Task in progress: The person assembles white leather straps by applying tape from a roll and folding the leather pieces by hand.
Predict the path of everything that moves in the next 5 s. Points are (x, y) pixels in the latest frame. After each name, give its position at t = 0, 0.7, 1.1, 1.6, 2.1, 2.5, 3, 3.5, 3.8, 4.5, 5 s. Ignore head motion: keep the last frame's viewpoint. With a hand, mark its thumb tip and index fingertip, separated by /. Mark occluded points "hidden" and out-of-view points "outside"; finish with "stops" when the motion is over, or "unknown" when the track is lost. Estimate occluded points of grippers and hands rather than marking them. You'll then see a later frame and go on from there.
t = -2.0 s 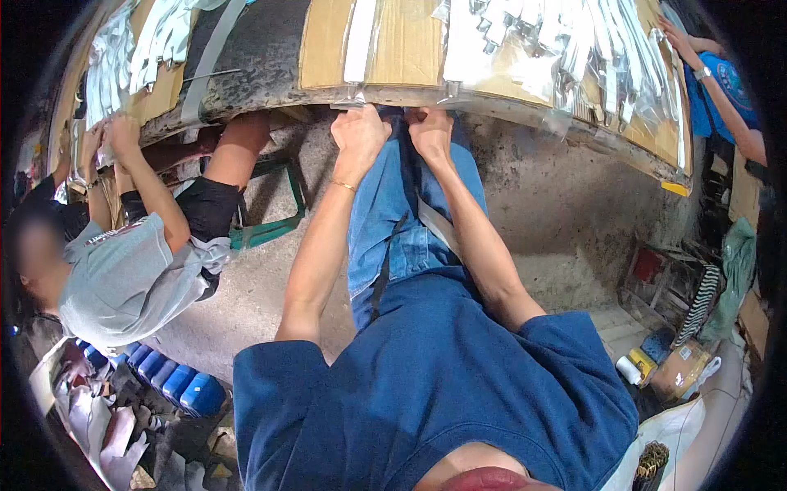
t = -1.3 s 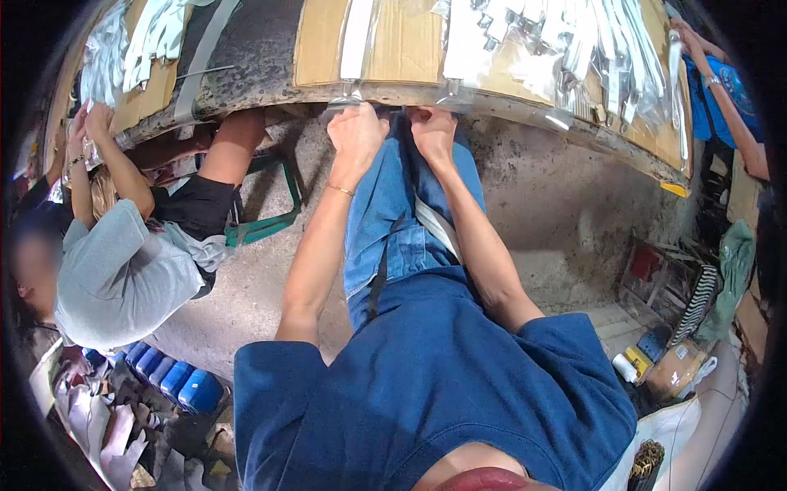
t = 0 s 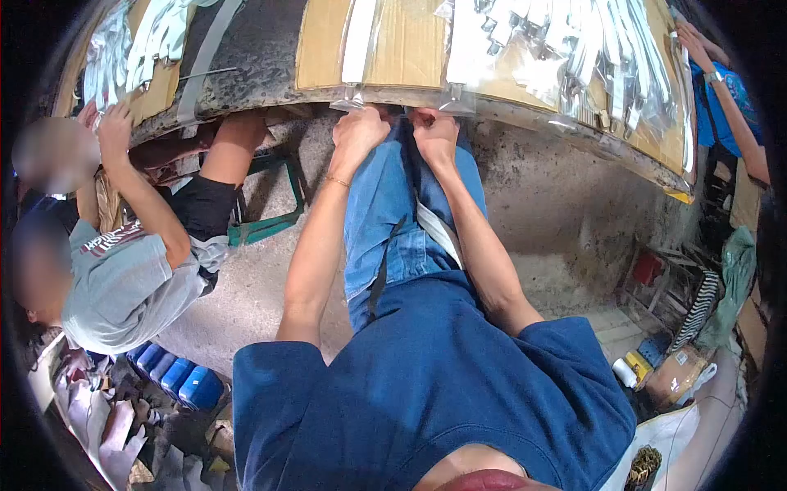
roll of clear tape: hidden hidden hidden (248, 40) (250, 46) (251, 50) (267, 48) (278, 74) (278, 86) (283, 102) hidden
left hand: (385, 123)/(374, 118) (317, 83)/(309, 84) (303, 45)/(299, 43) (298, 33)/(299, 27) (284, 35)/(283, 31) (272, 34)/(269, 30) (295, 39)/(288, 42) (308, 51)/(315, 59) (309, 63)/(311, 65) (315, 71)/(319, 71) (279, 93)/(277, 85)
right hand: (414, 113)/(415, 110) (417, 163)/(418, 161) (422, 161)/(422, 157) (422, 164)/(421, 159) (421, 163)/(419, 159) (420, 162)/(420, 157) (422, 163)/(421, 155) (352, 58)/outside (335, 65)/(360, 9) (343, 65)/(360, 4) (396, 27)/outside

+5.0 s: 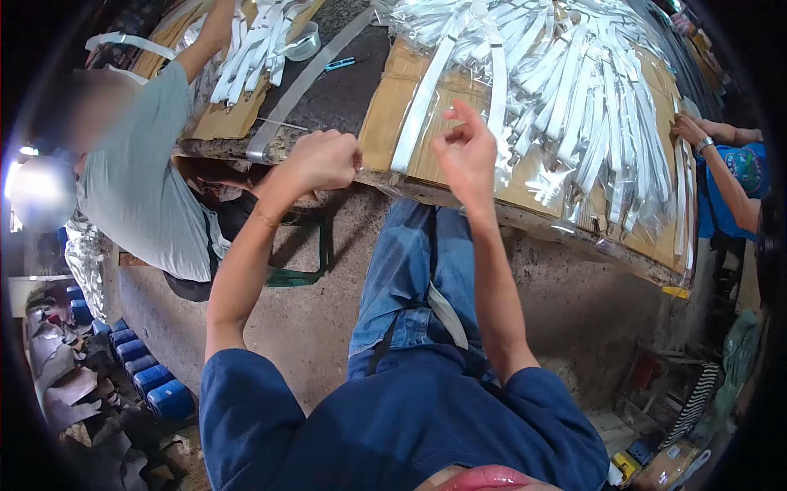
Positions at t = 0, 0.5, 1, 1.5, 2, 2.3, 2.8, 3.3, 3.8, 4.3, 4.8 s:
roll of clear tape: hidden hidden hidden (382, 216) (389, 225) (393, 226) (398, 267) (339, 132) (327, 103) (332, 110) (336, 118)
left hand: (344, 166)/(343, 159) (384, 164)/(382, 164) (387, 163)/(384, 162) (398, 183)/(399, 195) (400, 187)/(402, 201) (401, 187)/(406, 200) (396, 212)/(406, 233) (379, 121)/(367, 130) (367, 113)/(366, 109) (379, 116)/(371, 98) (455, 8)/(446, 3)
right hand: (439, 137)/(455, 101) (392, 163)/(422, 111) (401, 166)/(434, 122) (408, 181)/(430, 118) (413, 193)/(429, 122) (414, 189)/(430, 124) (412, 191)/(440, 134) (444, 188)/(490, 139) (457, 199)/(493, 155) (501, 170)/(523, 139) (493, 24)/(521, 6)

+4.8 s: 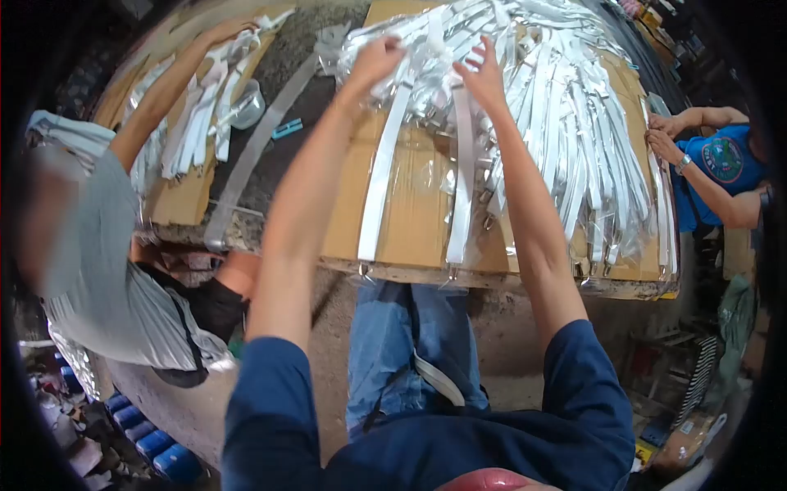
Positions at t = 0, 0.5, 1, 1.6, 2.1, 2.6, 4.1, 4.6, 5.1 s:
white suspender straps with leather patch: (403, 93) (436, 43) (446, 26) outside outside (470, 3) (500, 23) (511, 24) (498, 27)
left hand: (408, 49)/(398, 42) (429, 53)/(419, 50) (434, 32)/(434, 37) (457, 23)/(452, 15) (455, 11)/(450, 3) (455, 28)/(456, 23) (465, 26)/outside (469, 29)/(476, 7) (466, 26)/(464, 3)
right hand: (453, 61)/(483, 35) (448, 52)/(476, 21) (455, 44)/(475, 17) (473, 21)/outside (478, 21)/outside (475, 29)/outside (523, 23)/(628, 16) (602, 51)/outside (615, 75)/(602, 1)

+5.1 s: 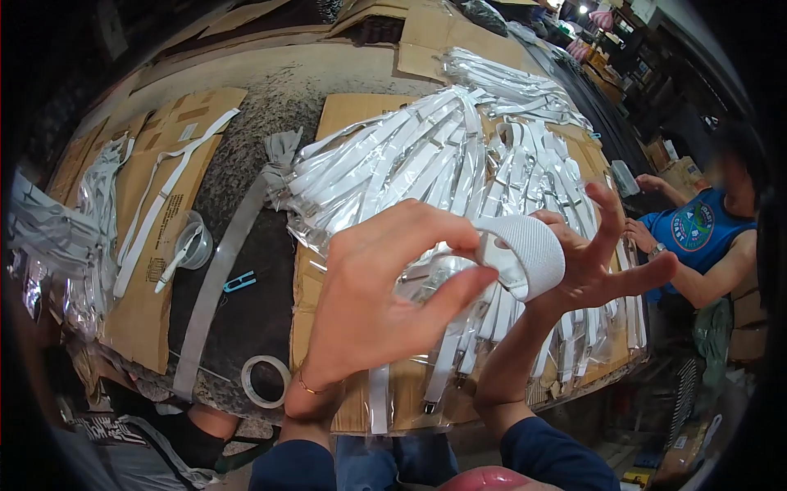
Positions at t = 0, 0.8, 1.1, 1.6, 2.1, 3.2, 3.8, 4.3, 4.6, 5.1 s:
white suspender straps with leather patch: (507, 264) (472, 235) (478, 223) (476, 208) (464, 203) (469, 193) (501, 197) (495, 190) (495, 186) (477, 174)
left hand: (469, 281)/(473, 252) (441, 231)/(439, 220) (462, 240)/(459, 201) (467, 215)/(456, 188) (450, 204)/(437, 188) (458, 196)/(433, 182) (450, 207)/(437, 170) (486, 220)/(462, 209) (477, 211)/(467, 205) (459, 197)/(447, 194)
right hand: (626, 314)/(641, 193) (473, 250)/(614, 156) (484, 236)/(584, 142) (493, 209)/(559, 142) (489, 215)/(546, 140) (466, 217)/(572, 140) (493, 205)/(610, 157) (491, 205)/(610, 159) (493, 204)/(607, 160) (498, 215)/(539, 174)

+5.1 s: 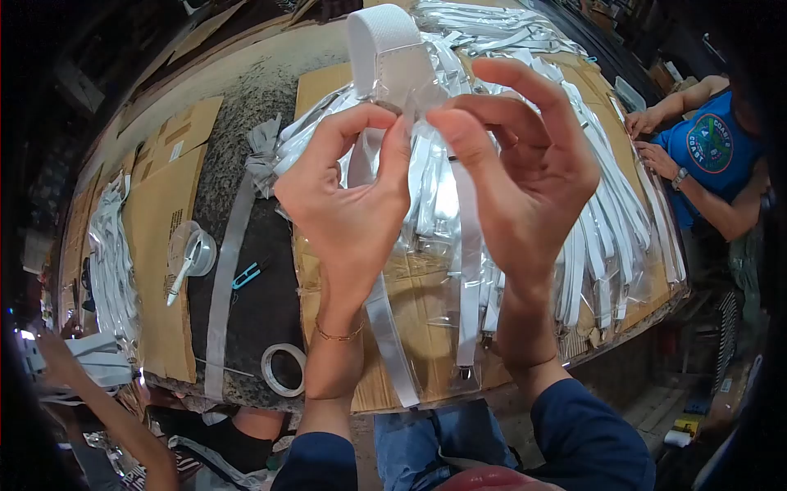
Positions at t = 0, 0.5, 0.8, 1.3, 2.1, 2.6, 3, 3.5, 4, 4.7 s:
roll of clear tape: (285, 369) (285, 369) (285, 369) (285, 369) (285, 369) (285, 369) (285, 369) (284, 368) (283, 366) (285, 402)
white suspender straps with leather patch: (406, 83) (423, 91) (431, 92) (468, 114) (455, 129) (469, 136) (625, 97) (390, 229) (422, 218) (480, 459)
left hand: (401, 120)/(385, 119) (412, 129)/(397, 134) (417, 136)/(413, 144) (460, 155)/(441, 161) (439, 155)/(426, 134) (442, 223)/(458, 148) unknown
right hand: (445, 123)/(480, 58) (431, 117)/(470, 70) (443, 113)/(475, 77) (476, 134)/(472, 110) (461, 160)/(458, 135) (488, 193)/(528, 124) unknown

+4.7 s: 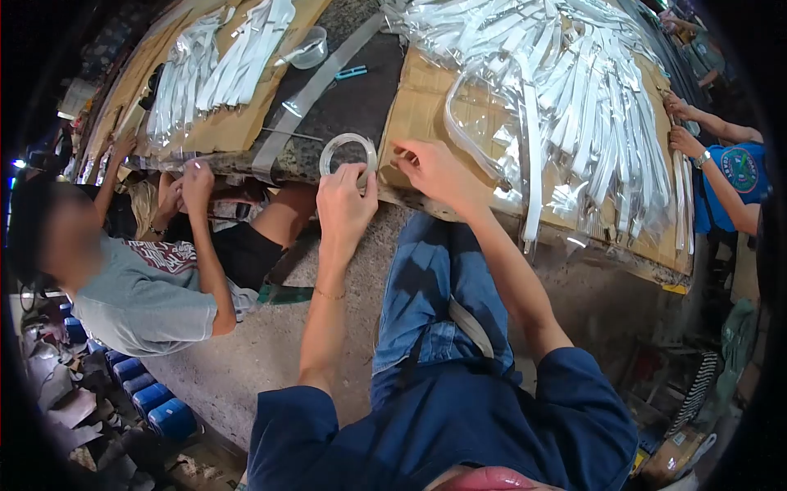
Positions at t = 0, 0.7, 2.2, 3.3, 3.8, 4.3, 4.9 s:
roll of clear tape: (348, 160) (415, 290) hidden hidden hidden (379, 181) (340, 135)
left hand: (371, 175)/(364, 168) (426, 311)/(425, 304) (439, 225)/(421, 218) (424, 223)/(419, 221) (411, 202)/(406, 206) (403, 176)/(380, 163) (393, 149)/(382, 136)
right hand: (400, 166)/(393, 151) (445, 291)/(447, 289) (459, 225)/(460, 226) (469, 226)/(472, 223) (440, 218)/(455, 179) (413, 177)/(428, 146) (423, 154)/(444, 124)

